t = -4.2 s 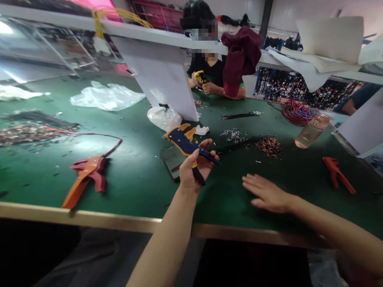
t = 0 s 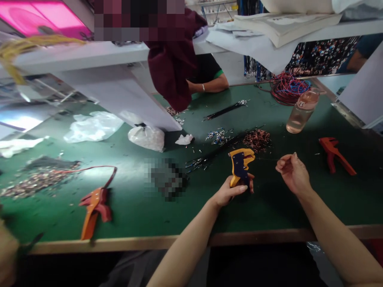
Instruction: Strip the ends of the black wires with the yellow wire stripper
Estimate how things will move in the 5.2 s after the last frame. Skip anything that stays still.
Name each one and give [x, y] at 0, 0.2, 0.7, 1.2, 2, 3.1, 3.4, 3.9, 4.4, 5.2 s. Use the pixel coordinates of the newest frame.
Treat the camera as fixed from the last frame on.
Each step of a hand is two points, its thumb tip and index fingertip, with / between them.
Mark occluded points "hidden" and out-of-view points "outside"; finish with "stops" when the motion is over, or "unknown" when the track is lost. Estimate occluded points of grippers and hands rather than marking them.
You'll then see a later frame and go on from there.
yellow and navy wire stripper: [239, 165] [239, 165] [243, 168] [242, 168] [238, 166] [233, 159] [240, 162] [240, 165] [234, 163] [205, 155]
thin black wire with white tip: [283, 159] [283, 160] [283, 157] [284, 158] [287, 158] [288, 159] [286, 160] hidden hidden [260, 172]
left hand: [245, 189]/[253, 178] [245, 190]/[253, 178] [246, 192]/[253, 181] [248, 192]/[252, 182] [248, 181]/[243, 186] [241, 180]/[248, 168] [246, 186]/[254, 174] [245, 194]/[254, 179] [237, 196]/[253, 182] [219, 172]/[228, 161]
right hand: [293, 152]/[282, 160] [292, 152]/[283, 160] [296, 150]/[286, 159] [295, 150]/[286, 159] [293, 151]/[284, 160] [283, 157]/[279, 162] [275, 164]/[273, 165] [264, 175]/[269, 189] [256, 192]/[264, 203] [265, 168]/[261, 184]

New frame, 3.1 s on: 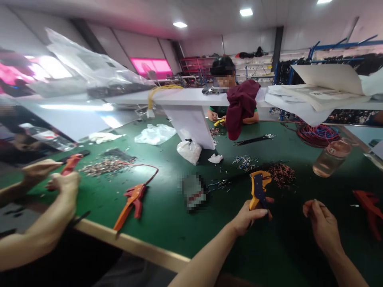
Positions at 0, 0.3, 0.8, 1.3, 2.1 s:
yellow and navy wire stripper: [259, 188] [266, 194] [268, 197] [264, 194] [240, 179]
thin black wire with white tip: [317, 203] [315, 204] hidden hidden [286, 210]
left hand: [267, 213]/[272, 202] [271, 222]/[278, 211] [271, 231]/[279, 217] [265, 230]/[281, 219] [249, 199]/[257, 190]
right hand: [312, 200]/[306, 205] [303, 205]/[299, 206] [291, 214]/[294, 235] [282, 233]/[288, 252] [293, 208]/[285, 225]

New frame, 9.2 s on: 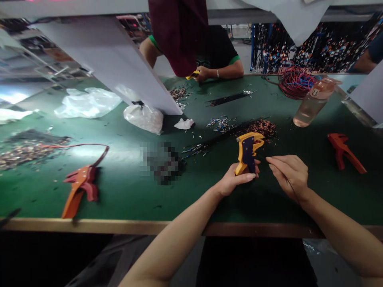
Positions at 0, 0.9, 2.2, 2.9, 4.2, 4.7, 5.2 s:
yellow and navy wire stripper: [248, 150] [249, 152] [250, 156] [242, 148] [252, 158] [250, 156] [232, 143]
thin black wire with white tip: [293, 189] [282, 184] [288, 187] [297, 177] [307, 156] [307, 154] [308, 159]
left hand: [254, 177]/[259, 165] [261, 175]/[254, 176] [260, 172]/[247, 180] [253, 174]/[258, 165] [259, 183]/[259, 177] [260, 176]/[249, 183] [245, 166]/[250, 160]
right hand: [271, 165]/[262, 161] [266, 167]/[259, 164] [268, 166]/[261, 164] [263, 160]/[261, 162] [282, 146]/[280, 152] [282, 147]/[282, 154] [278, 149]/[279, 155]

